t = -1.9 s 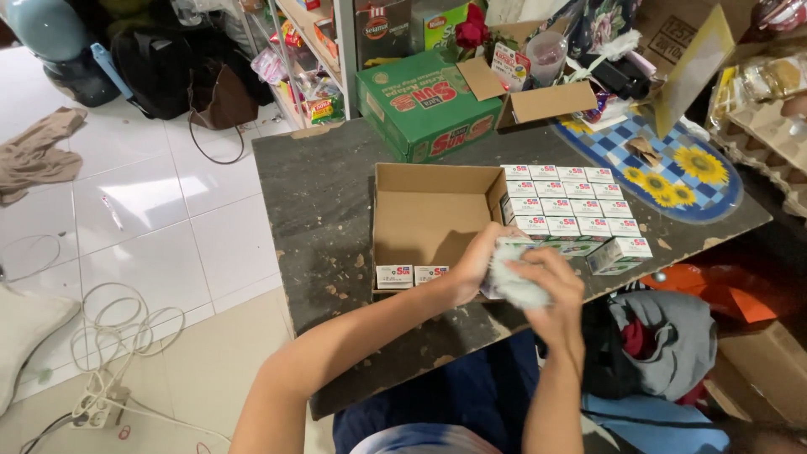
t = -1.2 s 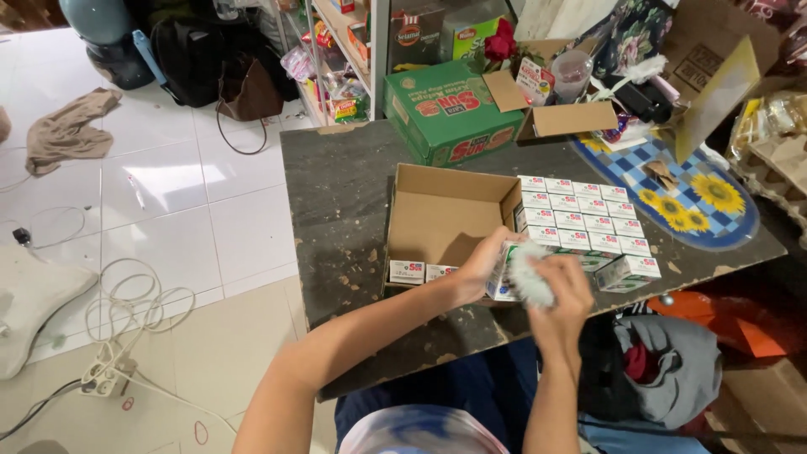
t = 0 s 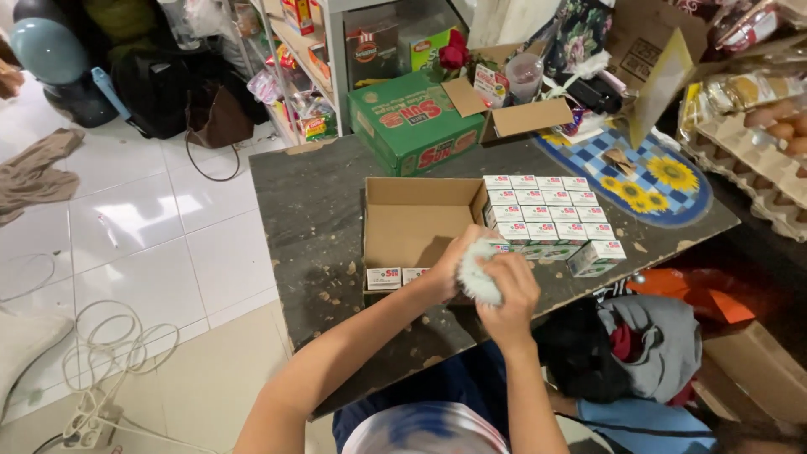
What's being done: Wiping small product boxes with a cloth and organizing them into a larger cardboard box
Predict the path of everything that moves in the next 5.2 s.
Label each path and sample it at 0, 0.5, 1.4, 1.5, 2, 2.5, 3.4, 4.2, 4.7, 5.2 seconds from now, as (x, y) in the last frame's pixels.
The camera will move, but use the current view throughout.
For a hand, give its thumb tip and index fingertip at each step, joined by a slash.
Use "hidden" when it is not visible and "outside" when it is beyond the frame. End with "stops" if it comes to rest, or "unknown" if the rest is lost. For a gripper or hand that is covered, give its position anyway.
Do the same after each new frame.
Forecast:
small green and white carton: (484, 262) (485, 257) (466, 290) (467, 288) (466, 305) (475, 283) (465, 275) (465, 273) (467, 282) (461, 315)
fluffy white cloth: (478, 272) (483, 285) (484, 302) (494, 285) (484, 293) (473, 309) (455, 325) (464, 317) (463, 319) (483, 317)
left hand: (493, 228)/(499, 238) (476, 221)/(495, 230) (444, 233)/(490, 266) (455, 233)/(500, 263) (465, 250)/(497, 281) (458, 241)/(504, 274) (469, 249)/(479, 247) (449, 231)/(487, 251) (452, 237)/(489, 274) (493, 256)/(500, 278)
right hand: (480, 266)/(481, 273) (477, 278)/(479, 273) (476, 297)/(480, 292) (489, 277)/(491, 272) (478, 281)/(484, 282) (464, 313)/(469, 305) (457, 329)/(446, 312) (465, 328)/(453, 311) (462, 332)/(460, 307) (486, 311)/(482, 292)

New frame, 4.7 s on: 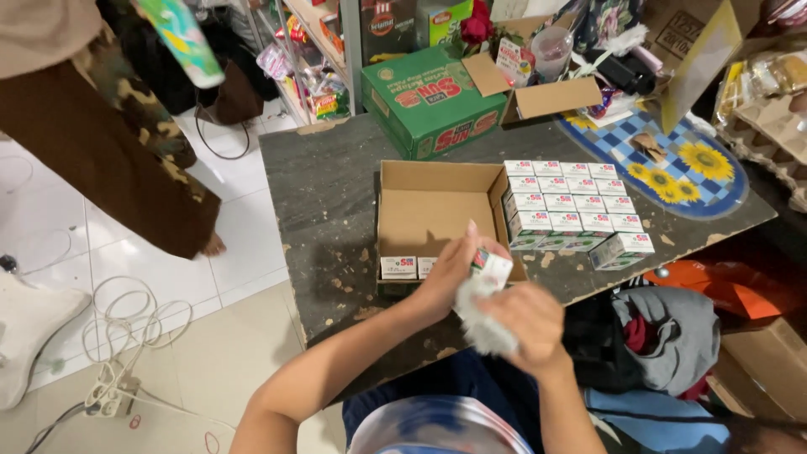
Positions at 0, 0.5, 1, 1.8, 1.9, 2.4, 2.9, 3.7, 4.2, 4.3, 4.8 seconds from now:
small green and white carton: (487, 276) (478, 309) (478, 306) (476, 304) (486, 276) (486, 280) (476, 305) (475, 304) (480, 297) (474, 300) (480, 294)
fluffy white cloth: (482, 315) (503, 314) (501, 301) (498, 301) (479, 319) (478, 325) (497, 307) (501, 299) (515, 278) (500, 295) (507, 299)
left hand: (472, 228)/(509, 268) (514, 248)/(520, 271) (504, 242)/(515, 264) (501, 235)/(519, 267) (482, 225)/(508, 260) (485, 225)/(510, 258) (497, 234)/(516, 263) stops
right hand: (481, 329)/(478, 302) (506, 308)/(502, 287) (503, 305)/(502, 286) (501, 311)/(493, 273) (483, 318)/(471, 296) (482, 320)/(470, 306) (495, 295)/(490, 288) (507, 280)/(499, 274) (513, 270)/(510, 260) (493, 298)/(493, 284) (498, 297)/(498, 282)

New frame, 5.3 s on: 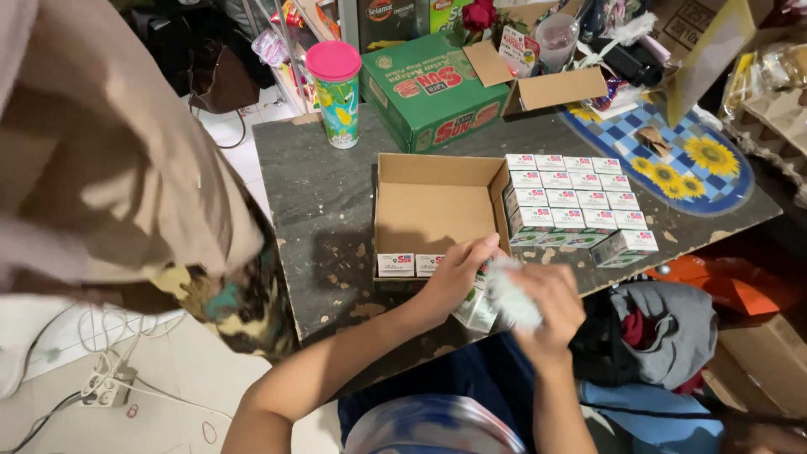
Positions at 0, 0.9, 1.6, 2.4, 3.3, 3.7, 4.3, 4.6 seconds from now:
small green and white carton: (478, 303) (465, 259) (472, 255) (456, 254) (465, 240) (464, 236) (460, 245) (455, 232)
fluffy white cloth: (511, 295) (506, 249) (509, 229) (483, 221) (473, 258) (462, 270) (483, 242) (473, 247)
left hand: (501, 237)/(510, 265) (467, 194)/(493, 217) (468, 199)/(479, 224) (454, 196)/(468, 223) (467, 190)/(482, 217) (457, 191)/(476, 219) (456, 193)/(476, 218) (448, 190)/(469, 213)
right hand: (500, 282)/(504, 279) (486, 232)/(492, 235) (511, 229)/(505, 217) (506, 236)/(467, 215) (474, 261)/(470, 242) (458, 274)/(451, 259) (489, 253)/(472, 231) (477, 252)/(460, 244)

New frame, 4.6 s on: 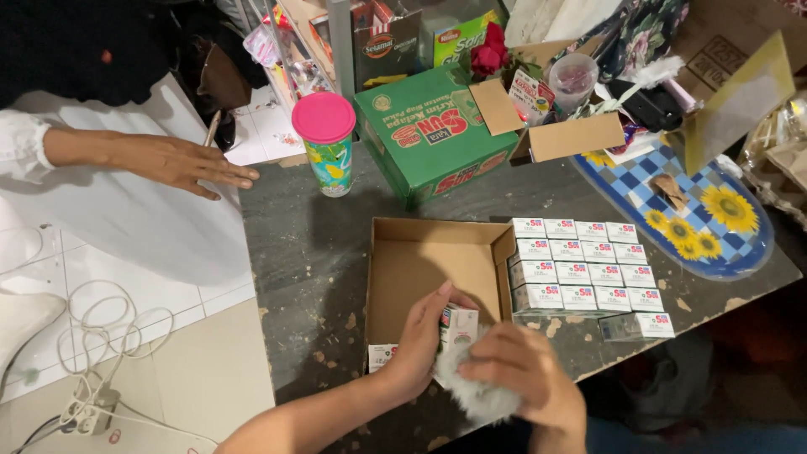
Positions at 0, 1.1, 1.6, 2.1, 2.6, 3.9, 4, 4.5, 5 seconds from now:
small green and white carton: (455, 337) (457, 346) (461, 348) (460, 351) (485, 365) (474, 359) (471, 363) (470, 370) (470, 374)
fluffy white cloth: (477, 382) (458, 399) (486, 398) (488, 386) (480, 427) (483, 422) (498, 399) (489, 390) (486, 388)
left hand: (449, 287)/(472, 312) (451, 296)/(464, 323) (456, 295)/(475, 320) (454, 294)/(478, 318) (482, 319)/(499, 344) (467, 308)/(488, 333) (469, 310)/(490, 334) (478, 316)/(492, 341) (476, 316)/(491, 342)
right hand: (482, 401)/(461, 368) (450, 421)/(447, 382) (479, 404)/(472, 383) (475, 394)/(475, 368) (466, 433)/(469, 405) (504, 447)/(471, 397) (483, 393)/(484, 378) (494, 389)/(483, 369) (470, 382)/(477, 374)

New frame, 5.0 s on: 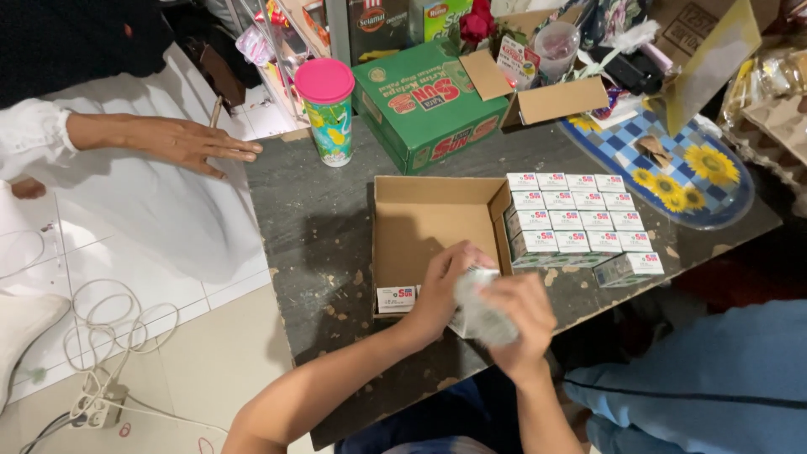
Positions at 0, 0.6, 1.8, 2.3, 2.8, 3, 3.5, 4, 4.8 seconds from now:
small green and white carton: (469, 300) (475, 295) (477, 283) (472, 284) (470, 279) (465, 279) (468, 281) (468, 289) (471, 270)
fluffy white cloth: (484, 308) (498, 325) (468, 319) (474, 335) (472, 346) (523, 299) (496, 266) (487, 272) (500, 375)
left hand: (472, 246)/(487, 271) (478, 254)/(490, 273) (475, 241)/(493, 260) (468, 240)/(487, 262) (503, 266)/(492, 251) (477, 251)/(463, 244) (472, 238)/(489, 244) (484, 238)/(493, 243) (456, 229)/(499, 238)
right hand: (469, 305)/(475, 296) (485, 330)/(485, 312) (458, 305)/(459, 304) (478, 363)/(459, 318) (456, 336)/(457, 337) (542, 304)/(534, 285) (490, 260)/(494, 259) (489, 270)/(481, 276) (516, 356)/(507, 365)

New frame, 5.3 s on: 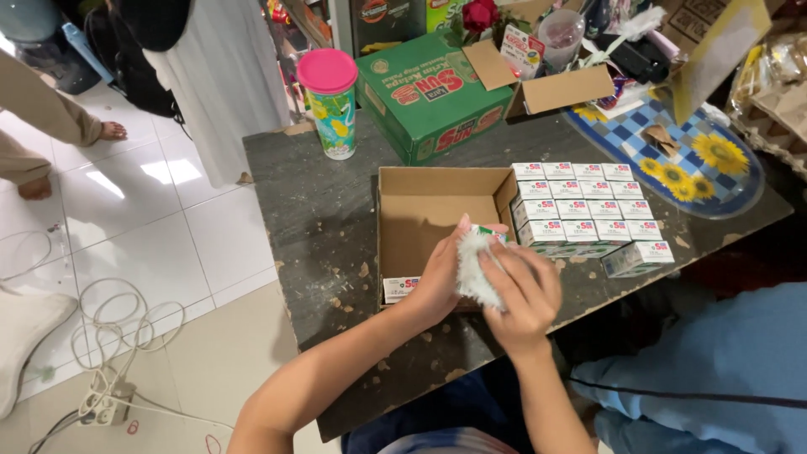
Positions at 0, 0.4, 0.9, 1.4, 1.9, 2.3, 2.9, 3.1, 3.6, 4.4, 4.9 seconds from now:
small green and white carton: (482, 256) (483, 261) (483, 271) (488, 266) (486, 258) (478, 268) (479, 253) (474, 266) (476, 274) (482, 257) (490, 259)
fluffy white cloth: (479, 267) (485, 265) (493, 267) (485, 272) (480, 280) (486, 271) (474, 289) (499, 269) (502, 265) (489, 292) (485, 295)
left hand: (472, 218)/(507, 230) (476, 221)/(505, 234) (478, 233)/(503, 257) (478, 230)/(514, 245) (479, 229)/(514, 235) (478, 233)/(503, 240) (465, 227)/(487, 240) (470, 232)/(497, 238) (474, 233)/(498, 242) (470, 228)/(496, 240) (478, 234)/(501, 247)
right hand: (495, 267)/(477, 257) (505, 267)/(488, 252) (517, 264)/(499, 256) (499, 286)/(484, 271) (489, 279)/(472, 280) (506, 271)/(484, 268) (480, 298)/(468, 283) (520, 267)/(493, 262) (514, 262)/(495, 259) (512, 302)/(489, 287) (514, 301)/(479, 292)

